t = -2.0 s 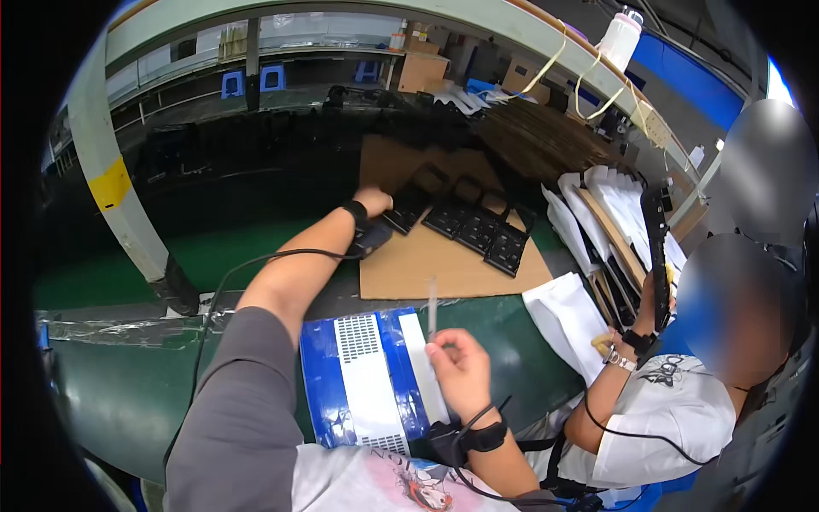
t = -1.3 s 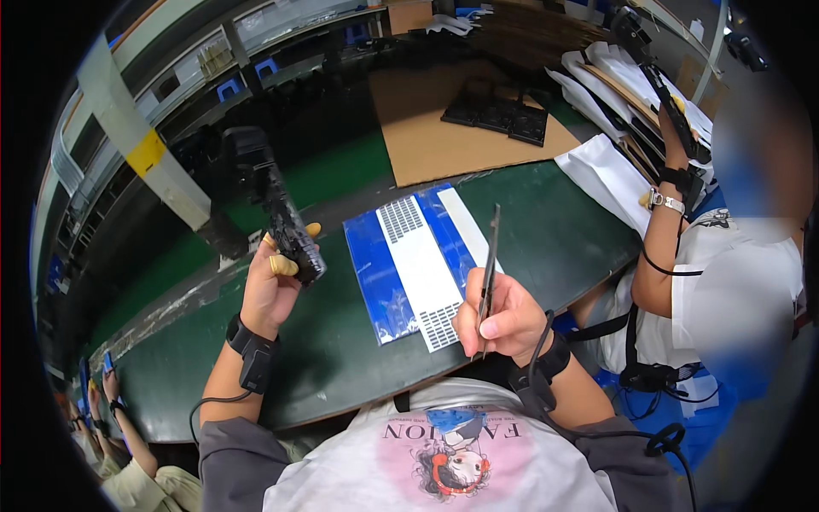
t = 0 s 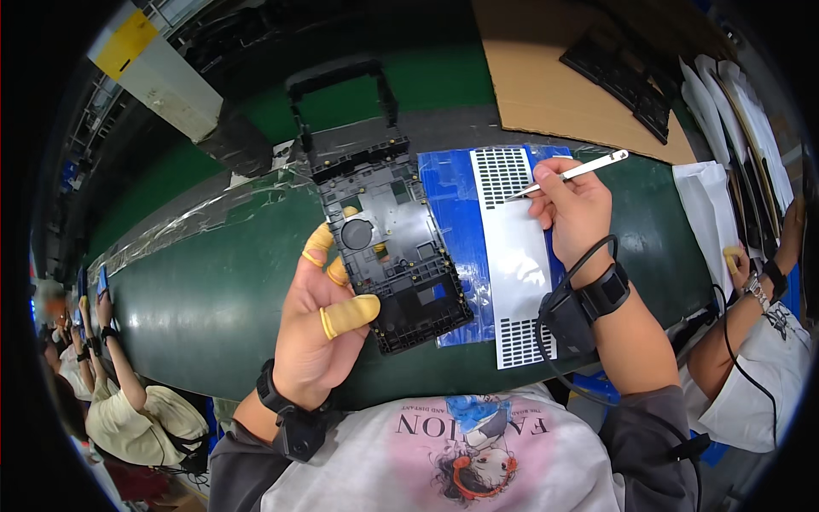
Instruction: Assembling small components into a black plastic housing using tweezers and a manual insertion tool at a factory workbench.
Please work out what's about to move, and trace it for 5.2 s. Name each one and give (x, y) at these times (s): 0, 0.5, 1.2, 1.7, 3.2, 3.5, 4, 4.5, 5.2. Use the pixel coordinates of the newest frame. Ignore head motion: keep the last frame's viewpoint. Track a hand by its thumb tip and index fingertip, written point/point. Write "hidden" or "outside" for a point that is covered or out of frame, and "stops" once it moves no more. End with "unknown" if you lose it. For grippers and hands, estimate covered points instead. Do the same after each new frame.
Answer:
metal tweezers: (569, 173) (566, 173) (520, 268) (504, 271) (497, 274) (498, 273) (501, 269) (565, 181) (555, 183)
black plastic housing: (384, 224) (389, 237) (397, 258) (387, 276) (394, 272) (393, 273) (394, 264) (391, 264) (417, 266)
right hand: (541, 169)/(538, 168) (535, 169)/(535, 170) (496, 271)/(506, 247) (486, 267)/(494, 245) (459, 276)/(473, 255) (461, 272)/(472, 254) (468, 266)/(476, 245) (547, 173)/(546, 171) (540, 177)/(540, 170)

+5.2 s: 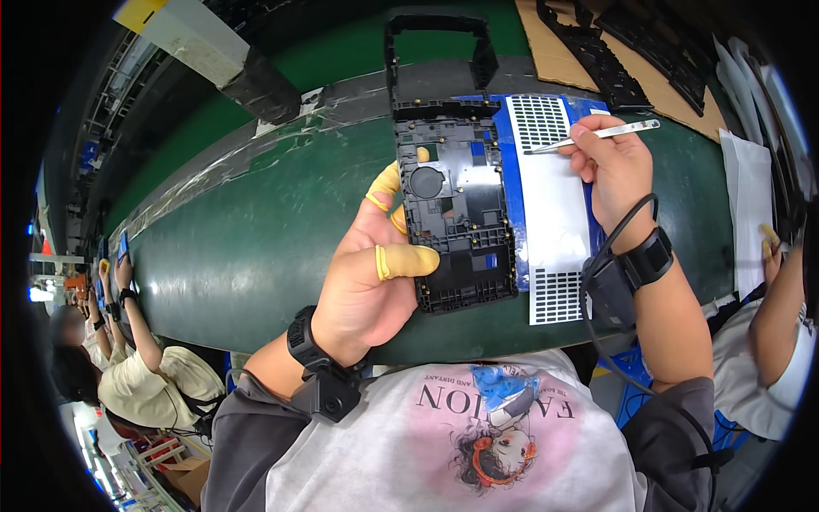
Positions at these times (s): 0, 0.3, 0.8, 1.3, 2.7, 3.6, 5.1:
metal tweezers: (592, 137) (618, 158) (538, 194) (534, 193) (691, 222) (642, 119) (589, 185)
black plastic housing: (452, 186) (433, 187) (419, 189) (417, 190) (414, 49) outside outside
black plastic housing: (598, 61) (598, 61) (598, 61) (598, 61) (598, 61) (493, 44) (449, 180)
left hand: (437, 261)/(429, 154) (420, 263)/(420, 158) (426, 276)/(419, 155) (427, 280)/(417, 153) (379, 36)/(398, 43) (443, 7)/(453, 12) (398, 151)/(447, 136)
right hand: (578, 129)/(577, 123) (612, 142)/(602, 122) (521, 186)/(524, 158) (522, 180)/(521, 153) (692, 209)/(688, 195) (617, 107)/(610, 107) (569, 182)/(557, 157)

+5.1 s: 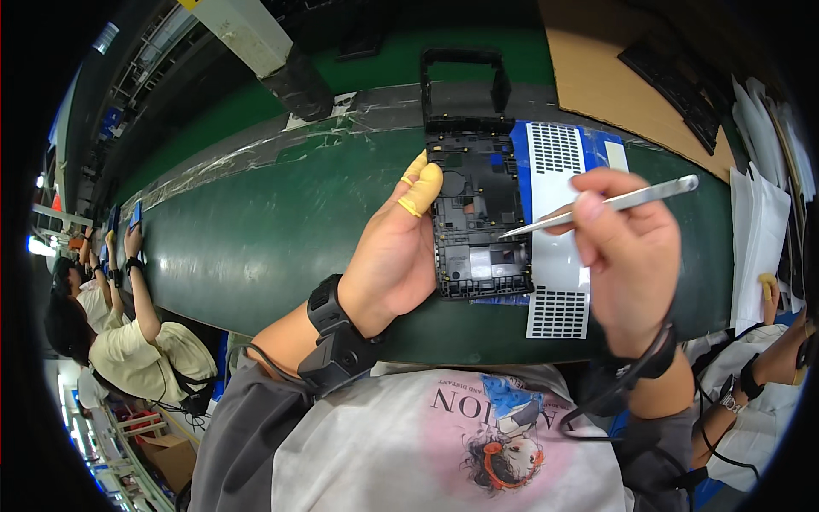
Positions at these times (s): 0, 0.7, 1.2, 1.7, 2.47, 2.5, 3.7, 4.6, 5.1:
metal tweezers: (599, 209) (560, 224) (562, 227) (569, 229) (628, 165) (628, 165) (564, 207) (563, 211) (647, 202)
black plastic housing: (476, 189) (482, 196) (485, 199) (491, 197) (477, 197) (477, 198) (499, 199) (496, 204) (479, 192)
left hand: (430, 158)/(475, 151) (448, 170)/(475, 152) (441, 166)/(484, 151) (484, 250)/(471, 151) (449, 178)/(472, 151) (450, 179)/(472, 152) (448, 188)/(477, 158) (449, 192)/(473, 162) (472, 222)/(464, 155)
right hand: (581, 204)/(573, 181) (542, 217)/(538, 199) (543, 217)/(540, 201) (555, 216)/(551, 201) (608, 153)/(606, 148) (607, 153)/(606, 148) (549, 196)/(547, 177) (544, 201)/(539, 184) (647, 185)/(640, 163)

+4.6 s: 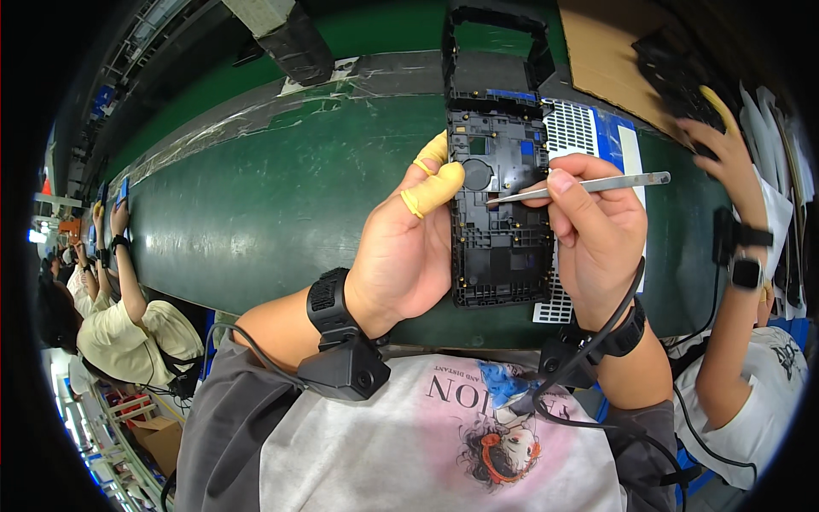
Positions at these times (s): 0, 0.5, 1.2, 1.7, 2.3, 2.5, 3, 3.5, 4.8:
metal tweezers: (578, 189) (666, 188) (681, 229) (692, 209) (647, 158) (645, 157) (633, 150) (661, 163) (597, 168)
black plastic housing: (499, 179) (480, 166) outside stops
black plastic housing: (676, 84) (676, 84) (635, 84) (515, 20) (472, 145) (459, 144) (426, 133) (459, 137) (459, 143)
left hand: (460, 159)/(483, 130) (481, 194)/(474, 123) (642, 77)/(608, 65) outside (401, 124)/(425, 112) (394, 127)/(420, 115) (421, 116)/(420, 99) (421, 111)/(433, 93) (424, 118)/(438, 95)
right hand: (559, 176)/(553, 159) (667, 171)/(660, 147) (670, 212)/(667, 205) (678, 190)/(672, 183) (634, 143)/(632, 137) (631, 145)/(629, 139) (645, 146)/(638, 137) (658, 147)/(648, 139) (584, 160)/(573, 147)

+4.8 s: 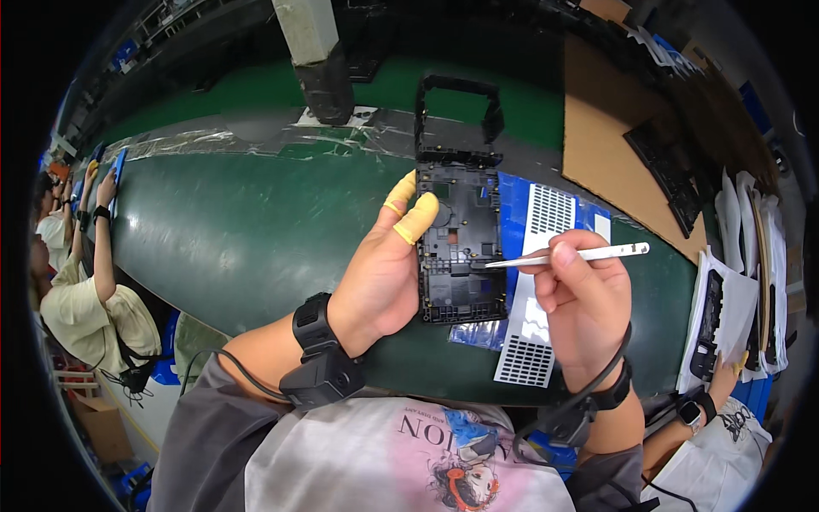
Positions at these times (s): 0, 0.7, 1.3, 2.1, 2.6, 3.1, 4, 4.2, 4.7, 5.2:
metal tweezers: (569, 256) (530, 264) (534, 261) (602, 233) (616, 233) (549, 251) (543, 253) (543, 254) (542, 257) (599, 308)
black plastic housing: (459, 220) (448, 220) (452, 220) (453, 218) (467, 230) (466, 239) (456, 251) (454, 253) (446, 253) (464, 207)
left hand: (435, 193)/(445, 169) (427, 191)/(444, 168) (452, 255)/(442, 169) (415, 188)/(427, 162) (440, 202)/(450, 173) (447, 211)/(464, 177) unknown
right hand: (560, 249)/(553, 236) (517, 256)/(519, 237) (519, 250)/(522, 234) (587, 221)/(586, 212) (607, 221)/(601, 210) (545, 238)/(540, 219) (544, 240)/(537, 218) (542, 240)/(538, 220) (542, 244)/(536, 225) (695, 251)/(688, 230)

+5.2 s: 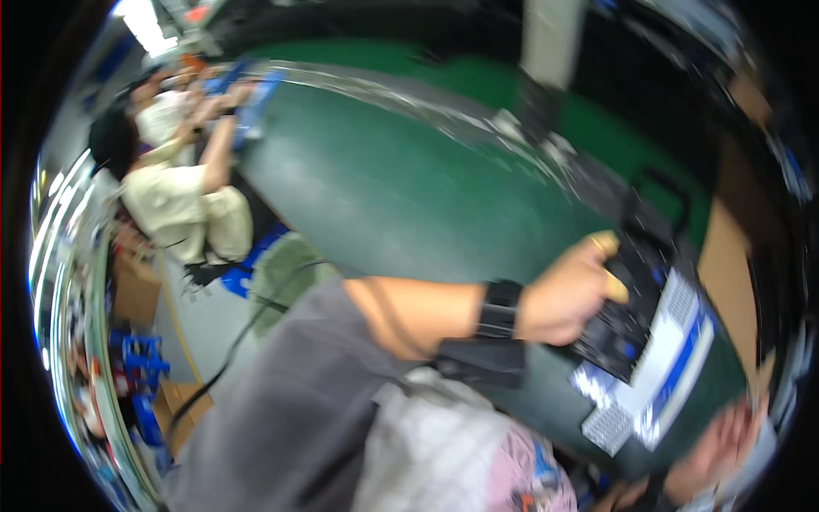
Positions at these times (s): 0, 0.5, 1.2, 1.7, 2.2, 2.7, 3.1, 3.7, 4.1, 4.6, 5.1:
metal tweezers: (675, 400) (677, 436) (664, 454) (718, 382) (707, 346) (707, 347) (699, 346) (682, 343) (672, 356) stops
black plastic housing: (633, 282) (638, 134) (638, 134) (638, 134) (638, 134) (638, 134) hidden hidden hidden hidden hidden
black plastic housing: (735, 423) (735, 423) (773, 352) (738, 320) (649, 321) (652, 299) (642, 328) (652, 306) (652, 321) stops
left hand: (630, 284)/(641, 253) (684, 180)/(685, 160) (739, 298)/(731, 283) (688, 222)/(686, 209) (637, 270)/(636, 264) (629, 252)/(627, 229) (639, 266)/(630, 232) (632, 256)/(627, 223) (645, 274)/(649, 249) (648, 283)/(652, 255) (650, 282)/(652, 254)
right hand: (754, 381)/(756, 362) (682, 430)/(691, 418) (662, 445)/(667, 438) (714, 368)/(714, 364) (701, 332)/(704, 326) (702, 332)/(704, 327) (709, 337)/(707, 325) (685, 336)/(689, 314) (672, 348)/(678, 330) (672, 348)/(675, 326) (669, 344)/(673, 324)

